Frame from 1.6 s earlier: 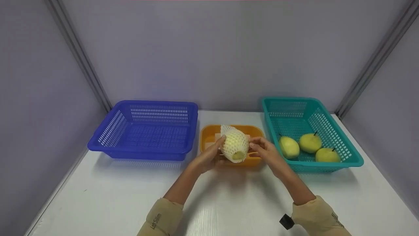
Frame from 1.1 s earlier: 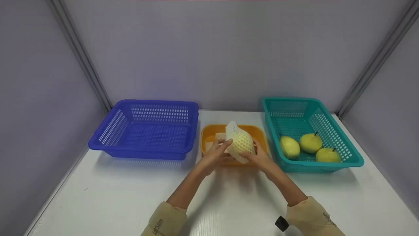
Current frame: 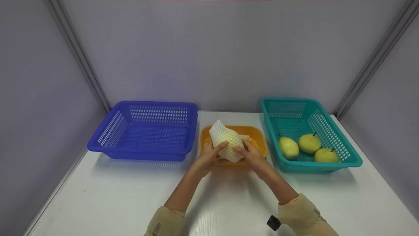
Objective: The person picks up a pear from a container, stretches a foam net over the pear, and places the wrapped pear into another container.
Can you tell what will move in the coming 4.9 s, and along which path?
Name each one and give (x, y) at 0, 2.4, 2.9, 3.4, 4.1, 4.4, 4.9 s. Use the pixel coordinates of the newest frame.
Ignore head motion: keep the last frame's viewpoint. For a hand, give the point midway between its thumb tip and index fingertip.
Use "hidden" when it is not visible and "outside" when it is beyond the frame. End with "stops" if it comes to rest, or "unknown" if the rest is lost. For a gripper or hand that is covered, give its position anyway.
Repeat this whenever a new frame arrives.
pear in white foam net: (227, 142) (235, 139) (225, 133) (204, 117) (175, 114) (176, 121) (179, 134)
left hand: (225, 139) (228, 137) (219, 130) (201, 114) (173, 117) (174, 124) (175, 135)

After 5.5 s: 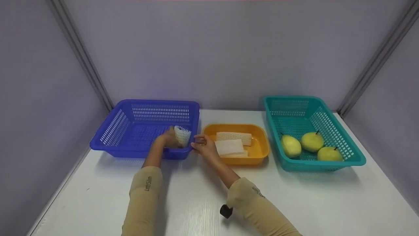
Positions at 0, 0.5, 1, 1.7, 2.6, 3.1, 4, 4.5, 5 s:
left hand: (177, 138) (181, 143) (182, 142) (180, 126) (179, 121) (227, 129) (283, 153) stops
right hand: (192, 140) (192, 141) (192, 141) (201, 139) (246, 136) (283, 133) (300, 138) stops

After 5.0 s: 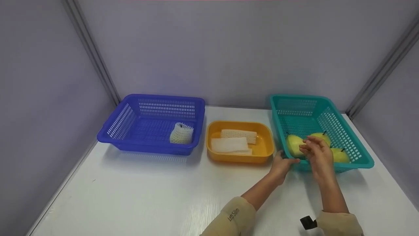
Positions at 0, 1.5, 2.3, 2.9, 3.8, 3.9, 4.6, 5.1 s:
yellow pear: (296, 146) (296, 144) (296, 144) (301, 139) (287, 139) (278, 141) (250, 152) (243, 163)
left hand: (290, 155) (289, 153) (290, 153) (289, 153) (268, 145) (263, 144) (245, 151) (240, 162)
right hand: (307, 139) (288, 141) (287, 142) (296, 138) (283, 137) (274, 140) (249, 151) (242, 161)

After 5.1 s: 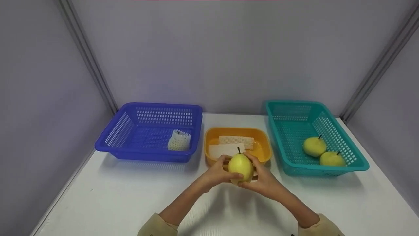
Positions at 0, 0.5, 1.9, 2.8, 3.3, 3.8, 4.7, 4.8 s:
yellow pear: (241, 168) (241, 177) (239, 185) stops
left hand: (237, 167) (237, 175) (236, 184) (238, 187) (234, 186) (234, 185) (206, 156) (206, 154)
right hand: (239, 167) (239, 177) (234, 184) (233, 185) (235, 185) (236, 184) (248, 166) (249, 165)

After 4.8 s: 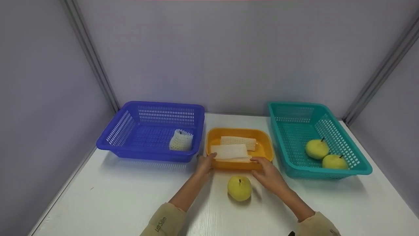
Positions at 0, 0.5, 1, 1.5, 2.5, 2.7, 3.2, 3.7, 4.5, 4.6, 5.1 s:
white foam net sleeve: (229, 151) (229, 151) (229, 151) (229, 151) (231, 149) (232, 145) (238, 138) (245, 134) (249, 138) (250, 138) (255, 139)
left hand: (207, 154) (211, 151) (213, 153) (212, 153) (212, 152) (212, 153) (212, 153) (213, 153) (210, 155) (212, 155) (224, 151)
right hand: (251, 166) (255, 161) (250, 153) (241, 149) (243, 149) (245, 147) (252, 142) (255, 142) (257, 146) (258, 146) (261, 148)

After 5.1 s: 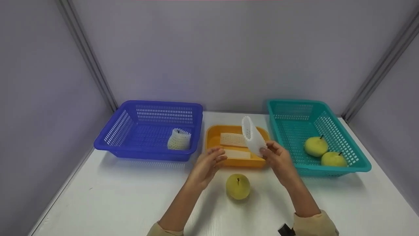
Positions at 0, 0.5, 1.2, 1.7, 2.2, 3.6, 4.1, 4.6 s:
white foam net sleeve: (253, 137) (247, 145) (244, 150) (253, 153) (251, 151) (243, 164) (242, 169) (239, 170)
left hand: (222, 150) (241, 158) (240, 162) (241, 164) (244, 167) (235, 156) (229, 157) (227, 163)
right hand: (259, 146) (252, 154) (247, 162) (249, 159) (248, 160) (258, 156) (252, 160) (248, 164)

